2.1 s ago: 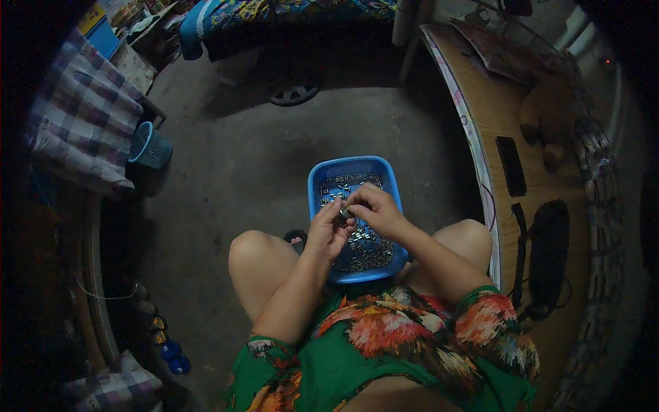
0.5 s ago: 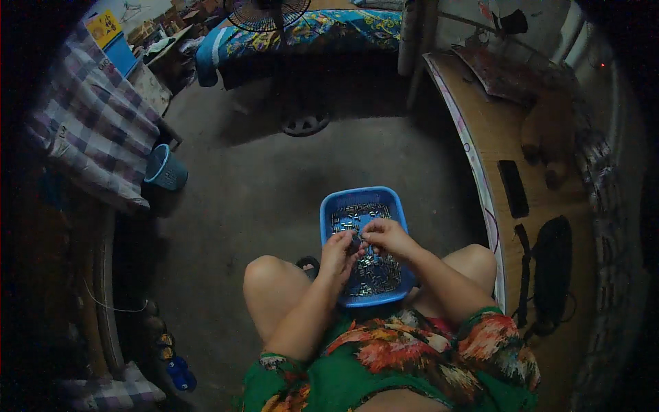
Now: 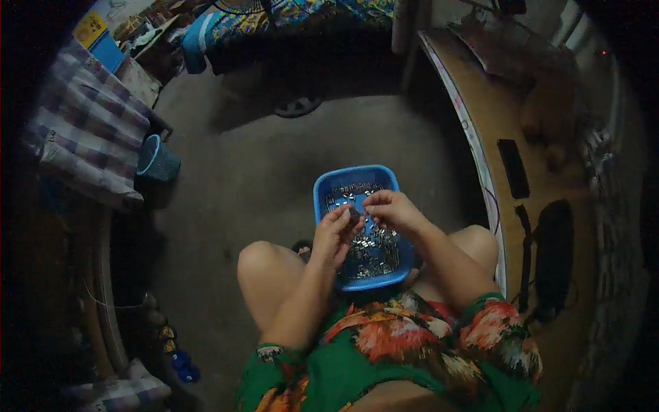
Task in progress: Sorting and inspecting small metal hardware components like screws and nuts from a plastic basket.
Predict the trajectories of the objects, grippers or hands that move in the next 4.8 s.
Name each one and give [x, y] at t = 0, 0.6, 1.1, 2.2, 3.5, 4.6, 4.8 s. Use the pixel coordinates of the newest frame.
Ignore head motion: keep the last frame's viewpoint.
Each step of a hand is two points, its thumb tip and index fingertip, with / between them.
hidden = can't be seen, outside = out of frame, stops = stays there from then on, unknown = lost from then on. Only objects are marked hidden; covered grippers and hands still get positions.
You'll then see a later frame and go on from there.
right hand: [369, 207]/[366, 204] [361, 213]/[361, 213] [360, 217]/[358, 215] [358, 213]/[360, 212] [366, 207]/[361, 207] [359, 218]/[359, 215] [358, 218]/[359, 216]

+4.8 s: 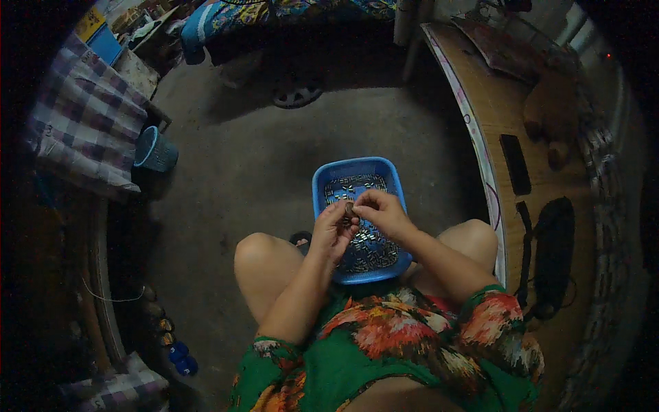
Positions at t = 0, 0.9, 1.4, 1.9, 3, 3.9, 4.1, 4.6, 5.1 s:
right hand: [358, 209]/[359, 207] [361, 206]/[359, 205] [361, 208]/[360, 205] [370, 202]/[365, 197] [366, 199]/[360, 196] [358, 206]/[359, 206] [358, 206]/[358, 206] [356, 212]/[358, 209] [354, 212]/[357, 210]

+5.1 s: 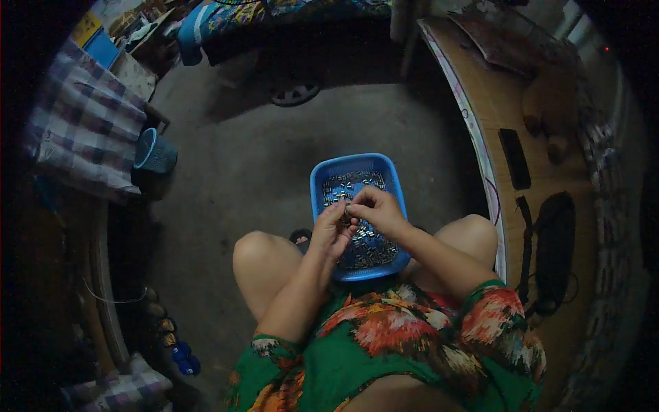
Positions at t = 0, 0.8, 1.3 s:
right hand: [351, 208]/[355, 206] [364, 194]/[359, 193] [358, 205]/[357, 203]

